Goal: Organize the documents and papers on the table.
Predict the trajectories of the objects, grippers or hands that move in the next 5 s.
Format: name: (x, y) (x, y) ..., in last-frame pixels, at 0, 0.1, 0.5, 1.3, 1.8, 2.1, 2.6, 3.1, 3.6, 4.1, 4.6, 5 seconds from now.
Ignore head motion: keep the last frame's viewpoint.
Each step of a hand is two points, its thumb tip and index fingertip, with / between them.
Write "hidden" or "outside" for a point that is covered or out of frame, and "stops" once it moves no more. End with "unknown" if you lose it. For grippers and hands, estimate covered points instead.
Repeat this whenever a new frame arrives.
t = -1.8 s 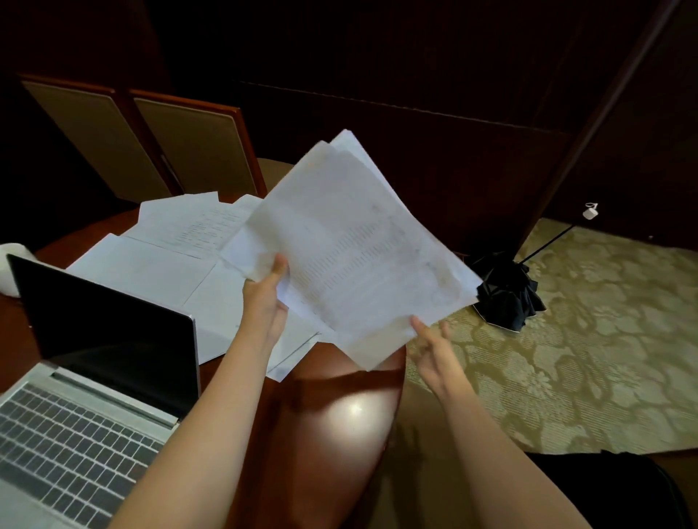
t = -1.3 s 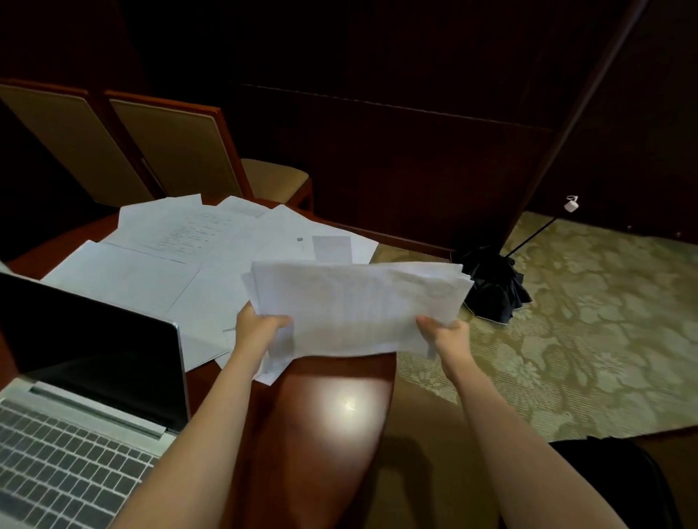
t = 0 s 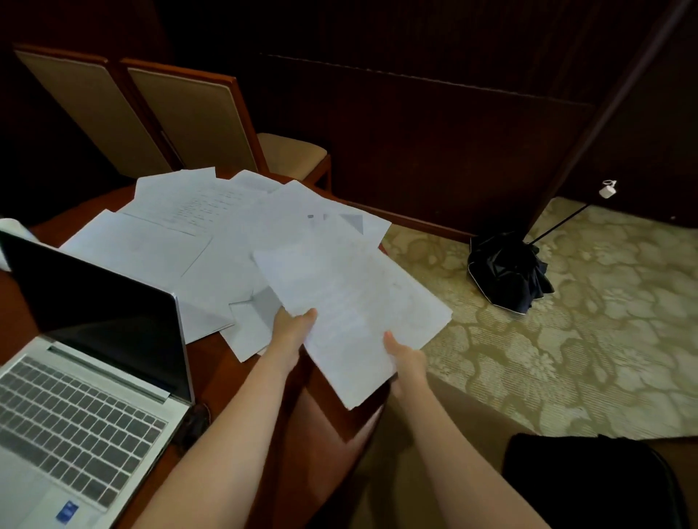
stack of white papers: (349, 308) (341, 326) (329, 380) (304, 402) stops
bunch of loose white sheets: (262, 235) (262, 235) (262, 235) (239, 204) (224, 177) (208, 164) (241, 173) (293, 271) (293, 285) (273, 266) (280, 266) (278, 239)
left hand: (319, 313)/(299, 309) (296, 324)/(293, 312) (285, 358)/(279, 334) (272, 302)/(273, 291) (261, 279)/(255, 264) (240, 260)/(239, 250) (239, 262)/(231, 264) (276, 320)/(258, 307) (263, 313)/(266, 318) (270, 313)/(271, 320) (270, 308)/(260, 305) (270, 303)/(247, 301)
right hand: (379, 337)/(383, 339) (388, 351)/(387, 346) (377, 361)/(384, 366) (324, 275)/(330, 270) (293, 234)/(292, 226) (267, 205)/(273, 197) (323, 205)/(331, 202) (381, 316)/(395, 308) (412, 272)/(404, 276) (345, 288)/(368, 278) (351, 288)/(372, 272) (364, 275)/(364, 274)

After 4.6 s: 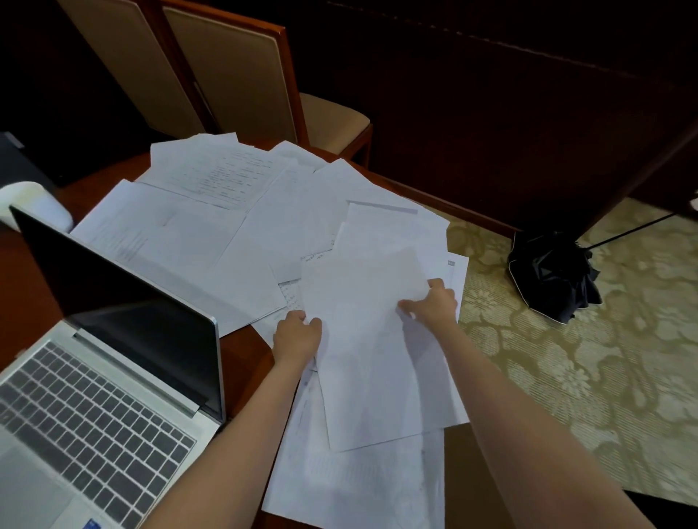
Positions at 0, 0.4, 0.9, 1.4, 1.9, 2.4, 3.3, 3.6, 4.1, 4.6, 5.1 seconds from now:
stack of white papers: (354, 480) (354, 480) (354, 480) (354, 480) (354, 480) (354, 480) (354, 480) (354, 480) (354, 480) (354, 480) (373, 455)
bunch of loose white sheets: (376, 347) (381, 321) (378, 307) (388, 305) (416, 321) (402, 311) (412, 264) (411, 223) (383, 263) (369, 395) (372, 406)
left hand: (312, 318)/(299, 310) (311, 311)/(285, 304) (328, 294)/(321, 297) (349, 310)/(349, 303) (332, 322)/(317, 310) (318, 305)/(320, 295) (354, 287)/(343, 251) (347, 250)/(310, 208) (329, 256)/(301, 224) (325, 348)/(320, 325) (336, 376)/(324, 368)
right hand: (404, 303)/(428, 285) (420, 290)/(420, 287) (417, 284)/(429, 287) (428, 306)/(430, 303) (463, 330)/(461, 323) (457, 315)/(452, 306) (441, 303)/(452, 288) (458, 285)/(483, 251) (432, 282)/(438, 265) (421, 385)/(429, 372) (424, 398)/(431, 395)

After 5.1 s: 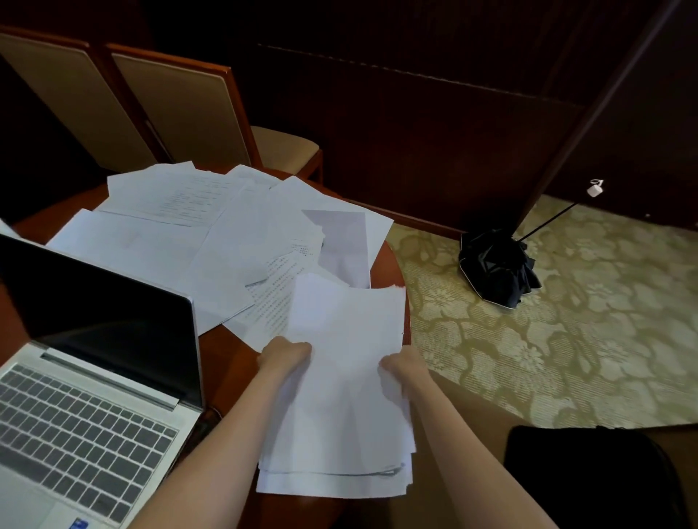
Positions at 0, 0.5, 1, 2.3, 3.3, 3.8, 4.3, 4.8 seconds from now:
stack of white papers: (338, 393) (339, 258) (336, 300) (354, 292) (350, 307) (362, 296) (362, 306) (343, 354)
left hand: (305, 351)/(295, 353) (286, 257)/(262, 237) (298, 250)/(258, 219) (265, 288)/(266, 264) (261, 290)/(259, 279) (281, 287)/(259, 281) (320, 305)/(288, 312) (294, 339)/(275, 339)
right hand: (385, 362)/(390, 359) (386, 276)/(394, 263) (379, 280)/(395, 262) (434, 308)/(441, 274) (426, 307)/(424, 291) (423, 291)/(425, 284) (399, 326)/(397, 310) (403, 370)/(404, 372)

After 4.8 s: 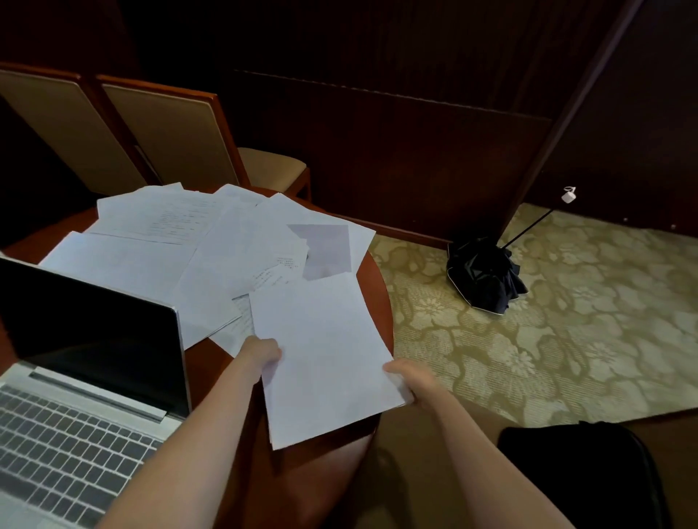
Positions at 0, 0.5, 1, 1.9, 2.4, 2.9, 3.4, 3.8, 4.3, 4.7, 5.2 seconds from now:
stack of white papers: (325, 358) (321, 338) (324, 290) (330, 290) (324, 379) (321, 379) (325, 388) stops
sheet with printed text: (240, 325) (240, 325) (240, 325) (240, 325) (240, 325) (240, 325) (256, 282) (239, 243) (234, 234) (261, 244) (268, 222)
blank white sheet: hidden hidden hidden hidden (199, 299) (199, 299) (199, 299) (199, 299) (199, 299) (198, 269) (234, 275)
left hand: (279, 347)/(262, 349) (267, 329)/(272, 309) (272, 263)/(249, 234) (279, 286)/(274, 280) (267, 359)/(272, 346) (257, 346)/(268, 331) (258, 327)/(229, 343) (237, 280)/(236, 283) (211, 286)/(222, 296) (218, 289)/(224, 292) (279, 313)/(280, 321)
right hand: (384, 372)/(386, 373) (362, 338)/(362, 331) (364, 284)/(373, 268) (370, 286)/(372, 273) (374, 366)/(377, 361) (383, 364)/(397, 341) (306, 360)/(307, 348) (298, 325)/(297, 342) (279, 276)/(282, 270) (298, 297)/(298, 289) (267, 283)/(270, 292)

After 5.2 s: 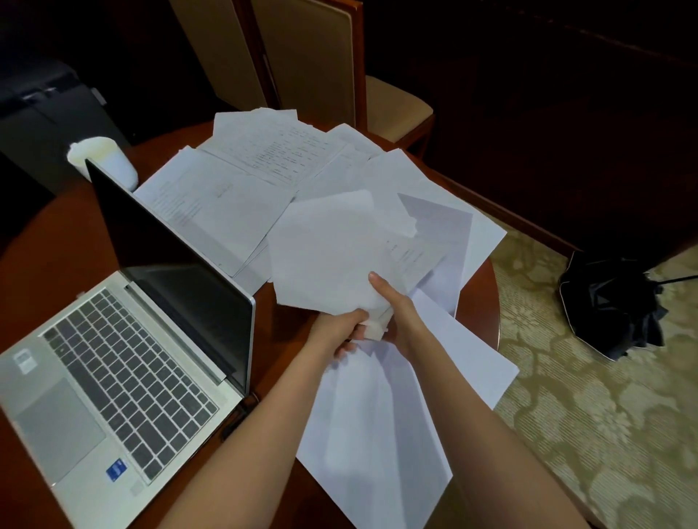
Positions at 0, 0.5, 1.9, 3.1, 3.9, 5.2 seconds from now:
sheet with printed text: (409, 260) (460, 283) hidden hidden hidden hidden
blank white sheet: (327, 253) (388, 262) (470, 378) outside outside outside
bunch of printed documents: (445, 238) (445, 238) (445, 238) (445, 238) (445, 238) (412, 220)
left hand: (365, 313)/(363, 323) (339, 299)/(336, 302) (369, 306)/(345, 281) (350, 356)/(365, 356) (357, 298)/(352, 295) (343, 243)/(333, 237)
right hand: (362, 278)/(361, 282) (424, 289)/(438, 284) (520, 380)/(531, 375) (452, 449)/(454, 454) (473, 311)/(476, 314) (435, 222)/(444, 220)

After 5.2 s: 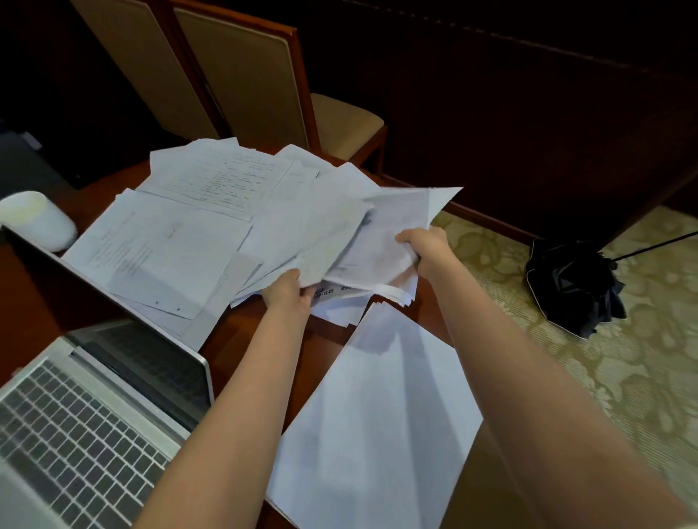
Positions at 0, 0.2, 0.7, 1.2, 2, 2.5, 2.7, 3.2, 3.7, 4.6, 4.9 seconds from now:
bunch of printed documents: (371, 240) (387, 273) (406, 345) (421, 391) (451, 371) (463, 334) (463, 338) (441, 339) (410, 293) (430, 327) (451, 338)
left hand: (304, 273)/(295, 266) (290, 302)/(293, 294) (338, 301)/(339, 295) (355, 403)/(371, 390) (394, 353)/(365, 315) (395, 313)/(379, 279) (395, 309)/(381, 278) (393, 297)/(373, 267) (354, 274)/(357, 248) (379, 272)/(373, 238) (395, 280)/(373, 240)
right hand: (395, 239)/(403, 236) (423, 276)/(428, 271) (438, 347)/(438, 336) (472, 388)/(462, 375) (499, 385)/(500, 368) (501, 347)/(520, 331) (506, 339)/(521, 333) (495, 318)/(516, 295) (493, 348)/(525, 334) (493, 379)/(495, 353) (504, 343)/(521, 325)

